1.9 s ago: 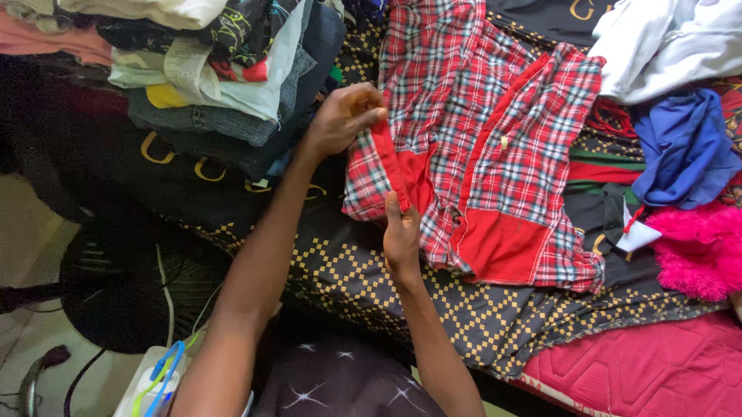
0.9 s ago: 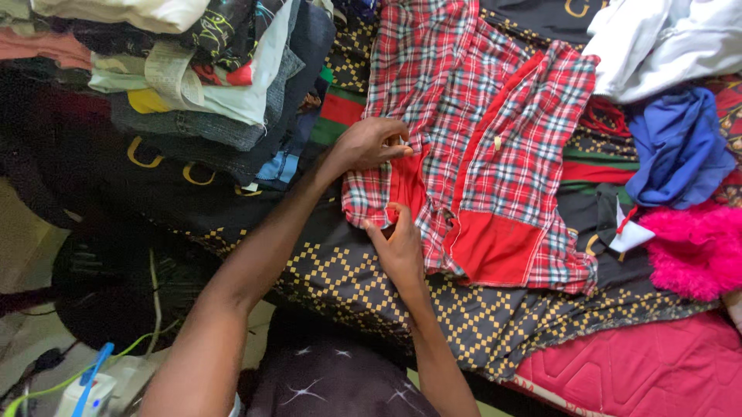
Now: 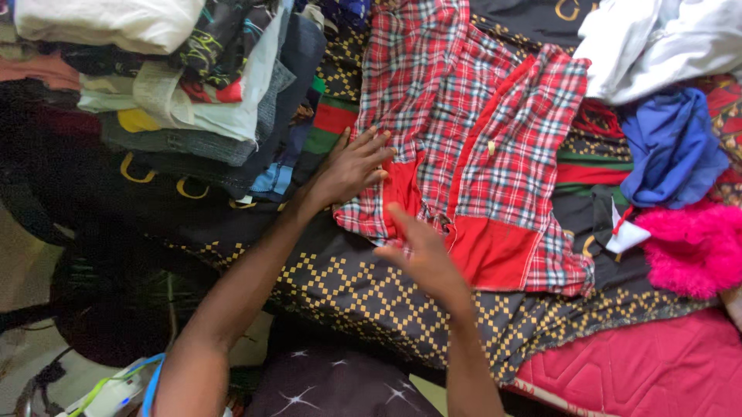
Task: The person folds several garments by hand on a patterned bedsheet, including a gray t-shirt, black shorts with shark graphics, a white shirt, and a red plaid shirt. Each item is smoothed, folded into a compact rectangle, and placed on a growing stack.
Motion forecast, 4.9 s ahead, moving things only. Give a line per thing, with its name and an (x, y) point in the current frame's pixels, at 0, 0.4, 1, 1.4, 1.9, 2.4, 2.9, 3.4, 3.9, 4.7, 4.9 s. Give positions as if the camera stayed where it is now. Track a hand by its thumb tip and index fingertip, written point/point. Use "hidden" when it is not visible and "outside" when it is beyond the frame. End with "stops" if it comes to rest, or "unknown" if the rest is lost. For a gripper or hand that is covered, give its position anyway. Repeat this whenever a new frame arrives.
red plaid shirt: (466, 153) (447, 139) (448, 146) (449, 147) (448, 148) (443, 145) (445, 144) (446, 146) (428, 166) (442, 133) (447, 127)
left hand: (385, 175)/(391, 149) (497, 217)/(504, 189) (565, 236)/(545, 231) (566, 181)/(565, 179) (518, 196)/(521, 186) (509, 248)/(527, 227) (395, 250)/(414, 206) (353, 218)/(370, 199) (325, 246)/(339, 226) (358, 100)/(357, 91) (370, 92)/(364, 75)
right hand: (384, 249)/(399, 207) (543, 251)/(574, 255) (553, 257)/(585, 253) (551, 249)/(583, 247) (481, 265)/(482, 249) (488, 269)/(496, 259) (487, 282)/(493, 255) (497, 271)/(495, 258) (497, 293)/(490, 285) (530, 183)/(531, 179) (521, 167)/(538, 160)

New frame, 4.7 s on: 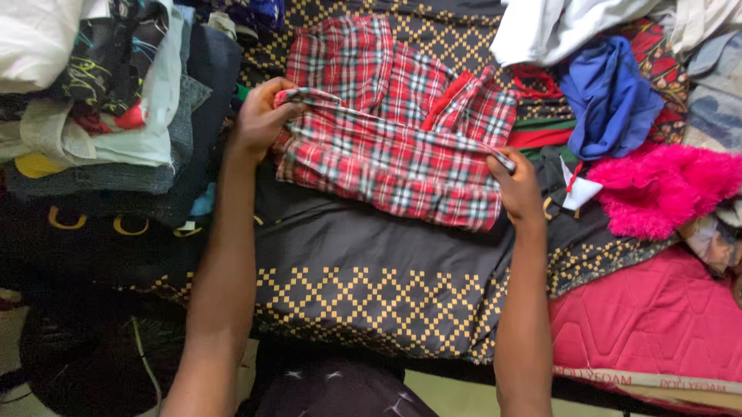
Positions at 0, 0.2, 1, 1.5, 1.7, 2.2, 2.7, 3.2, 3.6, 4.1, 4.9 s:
red plaid shirt: (394, 130) (400, 124) (400, 125) (395, 127) (400, 125) (390, 159) (386, 143) (387, 139) (392, 147) (385, 137) (396, 149)
left hand: (304, 111)/(302, 103) (317, 101)/(308, 85) (355, 152)/(345, 113) (295, 184)/(307, 155) (293, 169)/(305, 150) (288, 136)/(292, 131) (343, 111)/(328, 85) (356, 120)/(338, 84) (390, 143)/(378, 104) (357, 121)/(337, 84) (368, 133)/(352, 98)
right hand: (489, 165)/(490, 161) (479, 151)/(495, 142) (444, 178)/(470, 147) (464, 226)/(457, 195) (475, 219)/(469, 195) (509, 194)/(509, 183) (442, 145)/(464, 122) (440, 160)/(468, 132) (406, 160)/(426, 130) (449, 151)/(477, 126) (397, 157)/(419, 125)

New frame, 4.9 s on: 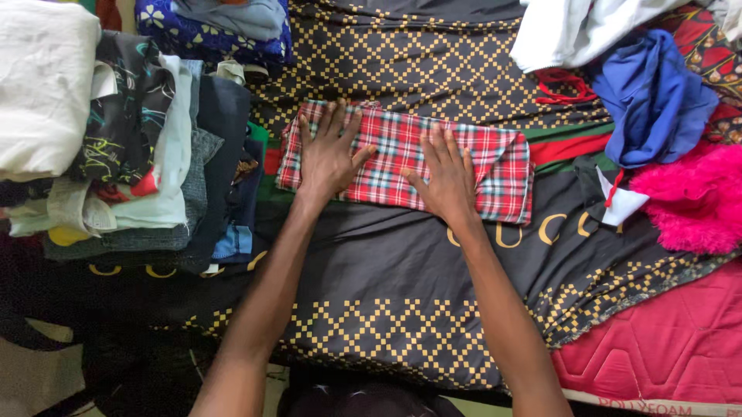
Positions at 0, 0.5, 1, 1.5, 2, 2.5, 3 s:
left hand: (372, 145)/(355, 108) (374, 145)/(356, 109) (381, 142)/(363, 108) (382, 142)/(365, 109) (373, 134)/(353, 101) (349, 118)/(323, 92) (346, 114)/(322, 88)
right hand: (405, 169)/(428, 132) (443, 164)/(471, 137) (502, 145)/(515, 145) (520, 134)/(526, 131) (422, 175)/(438, 142) (464, 154)/(500, 125) (411, 139)/(429, 101)

